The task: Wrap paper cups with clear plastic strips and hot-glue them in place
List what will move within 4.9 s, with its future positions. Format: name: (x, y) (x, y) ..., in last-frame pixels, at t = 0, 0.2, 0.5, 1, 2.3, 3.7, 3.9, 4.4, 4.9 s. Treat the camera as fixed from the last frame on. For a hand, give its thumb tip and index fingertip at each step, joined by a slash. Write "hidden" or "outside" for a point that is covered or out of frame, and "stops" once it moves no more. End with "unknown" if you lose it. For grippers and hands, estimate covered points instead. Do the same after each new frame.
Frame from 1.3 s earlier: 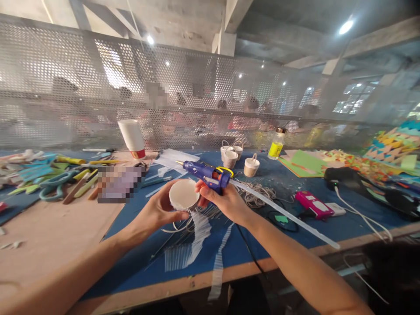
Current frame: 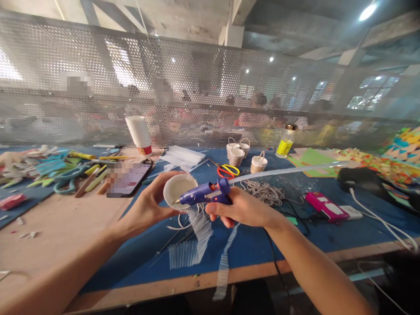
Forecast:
blue hot glue gun: (206, 193) (206, 191) (206, 191) (206, 191) (207, 192) (212, 193) (212, 193) (210, 194) (214, 184)
right hand: (206, 211)/(214, 220) (206, 210)/(214, 220) (205, 207)/(211, 216) (205, 208)/(213, 216) (207, 209)/(217, 216) (213, 211)/(223, 215) (213, 212)/(220, 215) (210, 212)/(224, 220) (213, 200)/(213, 207)

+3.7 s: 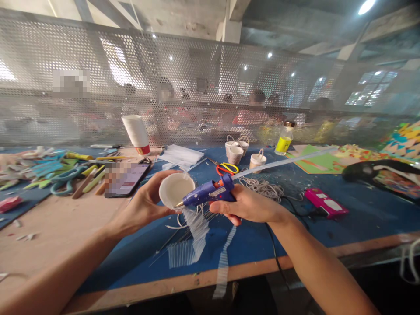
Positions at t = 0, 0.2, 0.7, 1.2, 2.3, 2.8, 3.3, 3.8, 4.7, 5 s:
white paper cup with clear fringed plastic strip: (177, 191) (177, 191) (179, 192) (176, 185) (153, 166) (154, 166) (154, 166) (156, 169) (179, 188) (181, 190)
blue hot glue gun: (210, 192) (210, 192) (208, 193) (212, 183) (232, 175) stops
thin clear stick: hidden hidden hidden hidden hidden hidden hidden (199, 174) (212, 175) (192, 189)
left hand: (182, 209)/(180, 175) (181, 209)/(180, 175) (184, 213)/(183, 177) (183, 205)/(179, 172) (163, 184)/(157, 152) (165, 182)/(158, 153) (165, 186)/(159, 154) (166, 187)/(160, 155) (184, 202)/(179, 175) (187, 208)/(181, 178)
right hand: (211, 210)/(221, 214) (211, 210)/(219, 213) (208, 211)/(222, 219) (211, 199)/(211, 206) (229, 175)/(236, 189) (234, 178)/(236, 180) (196, 183)/(194, 186) (198, 183)/(198, 186) (208, 170)/(209, 170) (197, 185)/(196, 185)

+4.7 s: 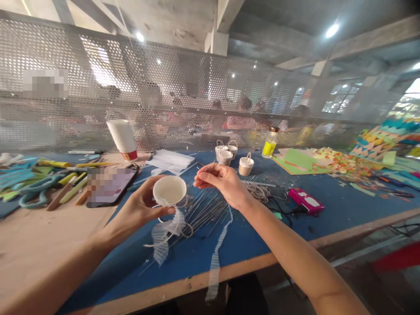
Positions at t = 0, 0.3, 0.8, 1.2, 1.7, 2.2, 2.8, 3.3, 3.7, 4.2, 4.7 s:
white paper cup with clear fringed plastic strip: (170, 192) (172, 195) (174, 195) (174, 195) (173, 197) (172, 199) (176, 198) (174, 201) stops
thin clear stick: (202, 179) (183, 193) (180, 243) (182, 250) (171, 251) hidden hidden hidden (181, 204) (183, 205) (185, 205)
left hand: (175, 207)/(170, 180) (179, 212)/(172, 183) (180, 213)/(172, 181) (181, 211)/(173, 182) (181, 213)/(171, 183) (180, 214)/(171, 183) (184, 212)/(176, 186) (183, 218)/(174, 187) (183, 216)/(173, 185) stops
right hand: (199, 174)/(199, 174) (188, 189)/(187, 188) (177, 213)/(171, 214) (179, 213)/(172, 213) (177, 220)/(171, 220) (177, 216)/(177, 217) (176, 214)/(172, 214) (172, 219)/(173, 221) (180, 206)/(178, 208) (173, 218)/(174, 220) (184, 206)/(184, 207)

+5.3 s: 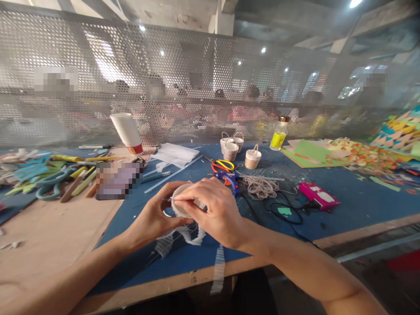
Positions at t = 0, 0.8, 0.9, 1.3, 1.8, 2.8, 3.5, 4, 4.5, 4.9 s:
white paper cup with clear fringed plastic strip: (183, 200) (173, 190) (171, 189) (168, 189) (168, 186) (172, 186) (176, 191) (179, 189) stops
thin clear stick: (179, 200) (209, 175) (207, 172) hidden hidden hidden hidden hidden hidden hidden
left hand: (192, 217)/(189, 187) (182, 209)/(174, 175) (178, 207)/(174, 175) (163, 206)/(174, 180) (175, 203)/(168, 171) (182, 205)/(171, 173) (184, 210)/(176, 177) (183, 206)/(175, 174) (186, 208)/(179, 175) (183, 197)/(179, 175)
right hand: (180, 201)/(180, 203) (201, 179)/(199, 179) (205, 173)/(202, 174) (202, 178)/(195, 177) (195, 183)/(196, 179) (185, 190)/(190, 192) (187, 193)/(196, 193) (191, 195)/(199, 194) (192, 193)/(201, 191) (187, 195)/(198, 194)

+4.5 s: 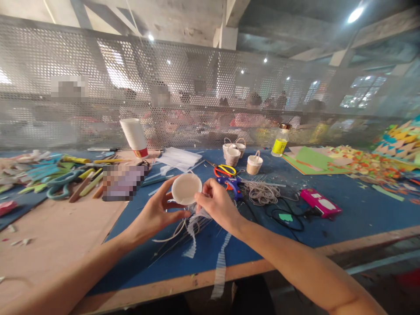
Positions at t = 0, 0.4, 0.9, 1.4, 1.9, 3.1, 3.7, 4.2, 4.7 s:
white paper cup with clear fringed plastic strip: (186, 189) (184, 190) (176, 186) (179, 187) (179, 188) (183, 188) (182, 187) stops
left hand: (189, 210)/(184, 178) (187, 199)/(184, 178) (181, 194)/(180, 176) (182, 193)/(183, 179) (181, 193)/(185, 180) (185, 204)/(185, 184) (184, 203)/(182, 179) stops
right hand: (195, 196)/(204, 194) (191, 197)/(201, 197) (189, 204)/(195, 193) (197, 189)/(195, 189) (200, 189)/(197, 184) (188, 203)/(190, 200) (190, 203)/(187, 193) (189, 203)/(186, 190) (189, 202)/(190, 199)

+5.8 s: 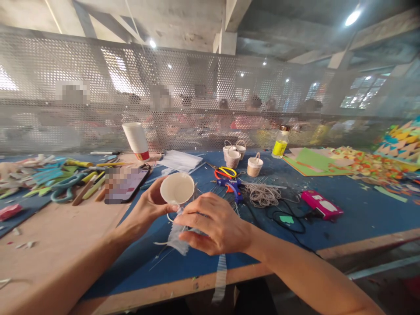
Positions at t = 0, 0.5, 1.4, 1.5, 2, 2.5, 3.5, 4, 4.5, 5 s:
white paper cup with clear fringed plastic strip: (178, 190) (172, 185) (166, 187) (160, 185) (159, 187) (163, 189) (167, 194) stops
blue hot glue gun: (230, 185) (230, 185) (231, 183) (230, 179) (218, 161) (207, 170) (196, 196) (197, 197) (198, 196) (201, 194)
left hand: (181, 205)/(177, 178) (175, 198)/(173, 173) (167, 203)/(162, 172) (164, 202)/(158, 171) (162, 202)/(156, 171) (167, 207)/(161, 175) (171, 209)/(163, 177) (170, 208)/(164, 180) (169, 207)/(163, 178) (168, 205)/(161, 177)
right hand: (181, 238)/(177, 223) (232, 174)/(231, 176) (232, 184)/(242, 190) (232, 178)/(240, 185) (226, 168)/(223, 170) (214, 183)/(211, 189) (198, 218)/(200, 216) (199, 218)/(199, 215) (200, 217)/(203, 217) (202, 213)/(202, 212)

